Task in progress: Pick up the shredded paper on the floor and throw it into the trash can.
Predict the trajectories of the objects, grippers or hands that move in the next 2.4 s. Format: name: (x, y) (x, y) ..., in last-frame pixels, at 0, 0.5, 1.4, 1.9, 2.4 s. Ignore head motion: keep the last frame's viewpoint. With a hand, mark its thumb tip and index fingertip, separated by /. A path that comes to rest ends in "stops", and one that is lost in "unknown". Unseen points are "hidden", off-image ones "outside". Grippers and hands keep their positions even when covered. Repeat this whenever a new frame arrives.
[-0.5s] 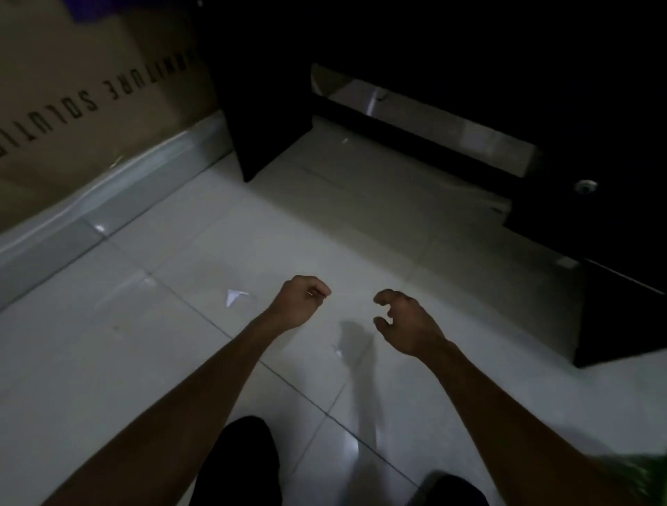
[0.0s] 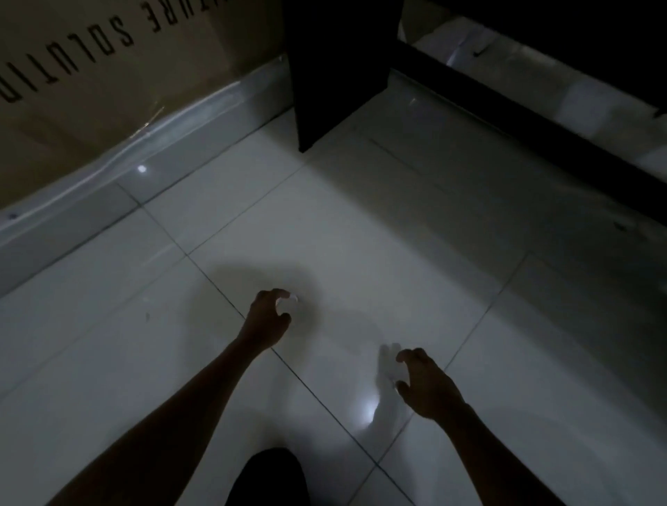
white paper scrap: (286, 305) (290, 300) (578, 420) outside hidden
left hand: (282, 321)/(293, 301) (297, 306)/(297, 303) (589, 432)/(588, 432) outside outside
right hand: (397, 380)/(398, 356) (384, 378)/(376, 363) outside outside outside

